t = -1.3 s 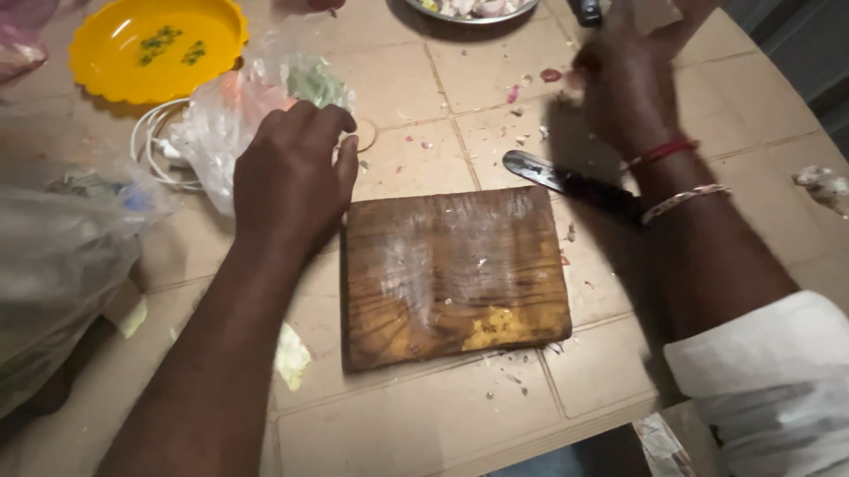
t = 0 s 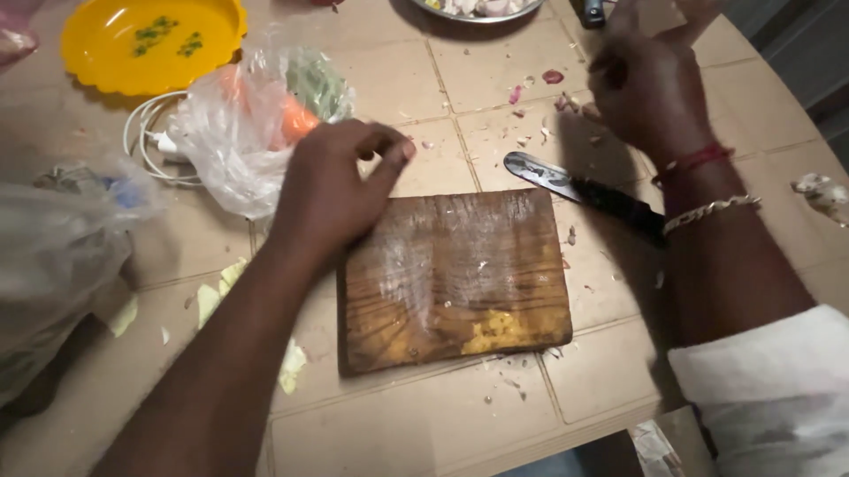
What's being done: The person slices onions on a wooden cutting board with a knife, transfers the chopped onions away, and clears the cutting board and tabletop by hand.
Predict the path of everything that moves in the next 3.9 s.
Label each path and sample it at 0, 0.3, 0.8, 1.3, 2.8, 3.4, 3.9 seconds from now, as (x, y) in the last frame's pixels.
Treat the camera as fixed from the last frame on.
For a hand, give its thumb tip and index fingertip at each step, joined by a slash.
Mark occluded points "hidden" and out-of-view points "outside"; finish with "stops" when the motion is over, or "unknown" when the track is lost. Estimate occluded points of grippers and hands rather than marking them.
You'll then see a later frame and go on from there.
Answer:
wooden cutting board: (455, 280) (451, 282) (415, 245) (442, 249) stops
black-handled knife: (600, 196) (600, 196) (600, 196) (600, 196) (498, 234) (447, 204) (445, 201)
left hand: (409, 150)/(400, 145) (425, 191)/(398, 193) (374, 159)/(342, 178) (380, 138)/(356, 169) (505, 225)/(502, 256) (435, 228)/(416, 213) (411, 218)/(414, 212)
right hand: (587, 84)/(594, 63) (538, 97)/(529, 100) (531, 95)/(521, 95) (652, 130)/(661, 116) (650, 136)/(605, 91) (627, 151)/(619, 111) (574, 204)/(548, 154)

